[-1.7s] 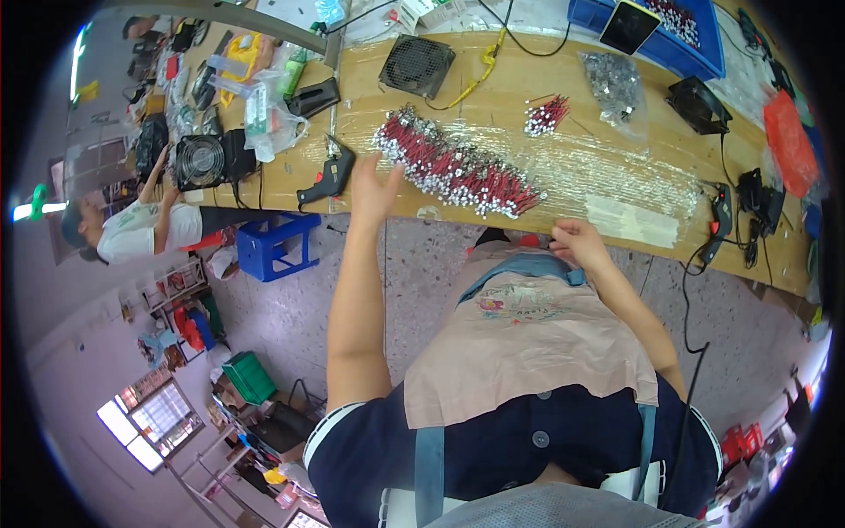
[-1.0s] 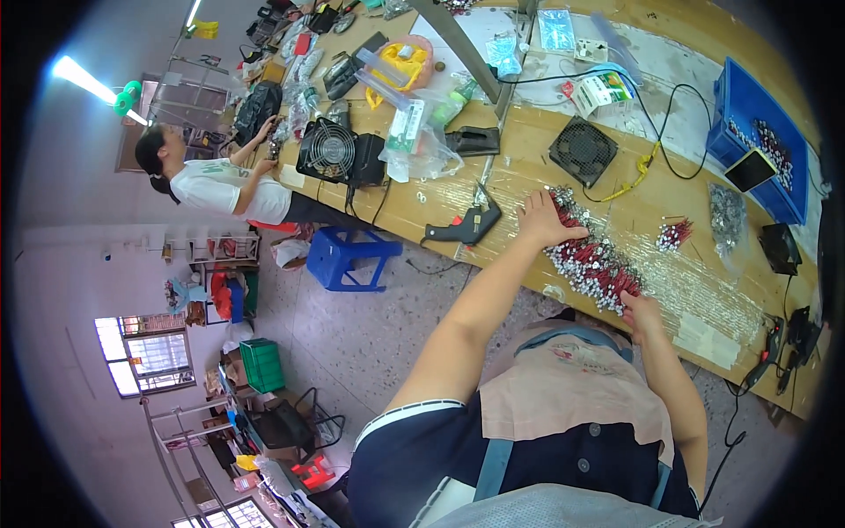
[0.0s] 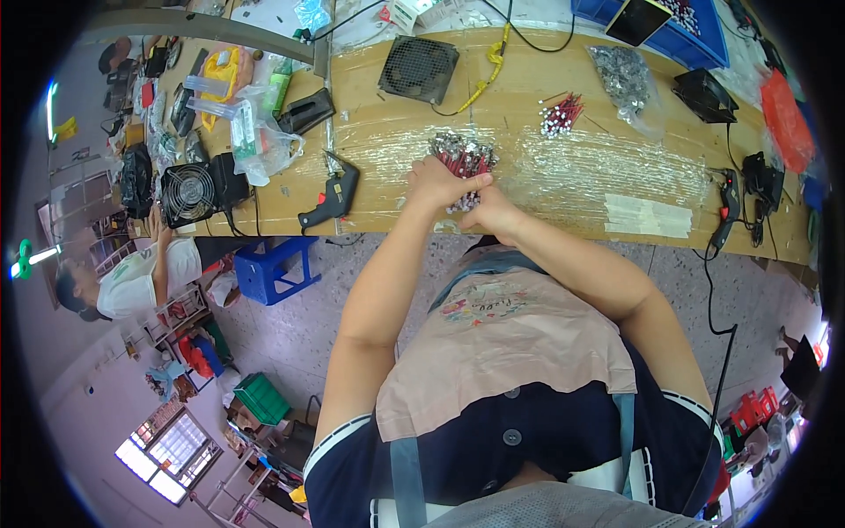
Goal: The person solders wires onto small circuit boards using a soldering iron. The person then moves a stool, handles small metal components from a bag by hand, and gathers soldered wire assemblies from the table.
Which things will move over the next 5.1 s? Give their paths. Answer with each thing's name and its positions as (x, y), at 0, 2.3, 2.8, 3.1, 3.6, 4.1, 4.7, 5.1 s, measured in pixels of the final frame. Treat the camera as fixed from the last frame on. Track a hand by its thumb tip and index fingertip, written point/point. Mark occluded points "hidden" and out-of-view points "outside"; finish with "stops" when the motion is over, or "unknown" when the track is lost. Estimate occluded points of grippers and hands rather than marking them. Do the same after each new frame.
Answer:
large bundle of red wire assemblies: (462, 166) (398, 172) (347, 213) (345, 237) (341, 265) (355, 251) (394, 218) (406, 199)
loose red wire assembly: hidden (460, 178) (465, 189) (433, 164) (412, 154) (429, 158) hidden hidden
left hand: (490, 185)/(427, 166) (413, 171)/(421, 164) (332, 230)/(361, 178) (336, 254)/(358, 205) (336, 280)/(351, 230) (346, 269)/(371, 218) (378, 219)/(399, 159) (388, 209)/(426, 139)
right hand: (460, 224)/(454, 194) (573, 197)/(569, 199) (473, 189)/(469, 180) (445, 160)/(446, 156) (417, 157)/(420, 154) (440, 156)/(440, 152) (439, 203)/(404, 200) (427, 171)/(394, 170)

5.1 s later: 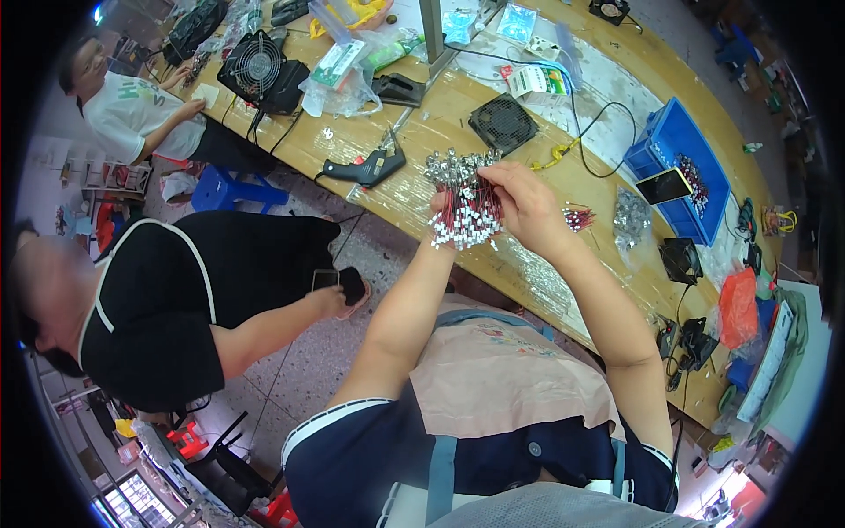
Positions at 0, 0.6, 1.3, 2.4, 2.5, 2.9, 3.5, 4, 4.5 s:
large bundle of red wire assemblies: (463, 199) (472, 188) (465, 207) (448, 223) (450, 224) (449, 217) (461, 212) (466, 187) (483, 224)
left hand: (429, 202)/(486, 173) (465, 189)/(486, 175) (473, 210)/(492, 209) (460, 220)/(470, 224) (464, 222)/(473, 225) (457, 208)/(469, 216) (472, 203)/(483, 210) (481, 174)/(489, 185) (489, 206)/(507, 226)
right hand: (499, 189)/(485, 172) (471, 164)/(472, 168) (480, 186)/(498, 177) (448, 199)/(448, 206) (447, 204)/(450, 204) (445, 193)/(443, 199) (464, 185)/(451, 209) (476, 157)/(455, 179) (478, 217)/(473, 222)

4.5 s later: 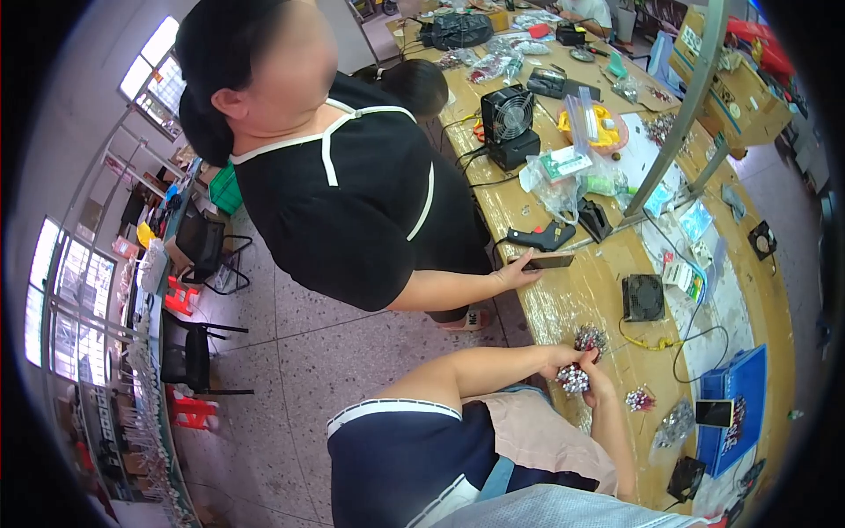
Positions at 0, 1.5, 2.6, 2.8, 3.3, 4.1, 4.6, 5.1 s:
large bundle of red wire assemblies: (581, 360) (606, 381) (607, 366) (604, 359) (595, 342) (592, 320) (613, 375) (591, 395)
smartphone: (714, 413) (714, 413) (714, 413) (714, 413) (714, 413) (714, 413) (714, 413) (701, 438)
left hand: (596, 350)/(595, 373) (617, 384)/(615, 388) (606, 373)/(615, 381) (598, 363)/(611, 373) (586, 341)/(614, 355) (575, 305)/(609, 324) (598, 369)/(628, 376) (572, 392)/(606, 390)
right hand: (583, 353)/(573, 355) (615, 374)/(601, 370) (613, 354)/(631, 370) (612, 355)/(621, 352) (637, 375)/(634, 373) (593, 442)/(586, 442) (723, 425)/(729, 417) (719, 387)/(737, 393)

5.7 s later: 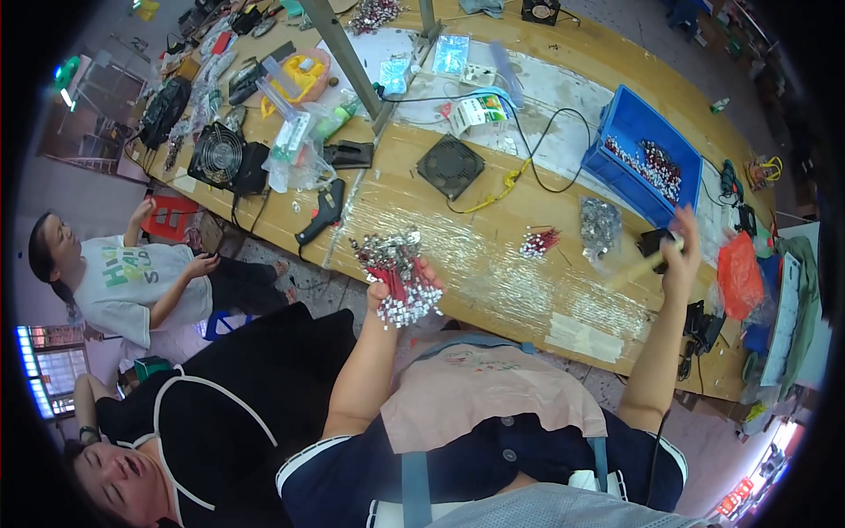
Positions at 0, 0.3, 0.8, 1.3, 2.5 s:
large bundle of red wire assemblies: (399, 276) (408, 253) (430, 240) (446, 220) (499, 239)
smartphone: (643, 267) hidden hidden hidden (609, 405)
left hand: (379, 291)/(424, 262) (389, 265)/(435, 245) (401, 235)/(458, 235) (423, 210)/(469, 218) (474, 230)/(519, 236)
right hand: (665, 243)/(676, 213) (578, 396)/(572, 388) (477, 466)/(475, 459) (434, 451)/(431, 446) (604, 431)/(602, 429)

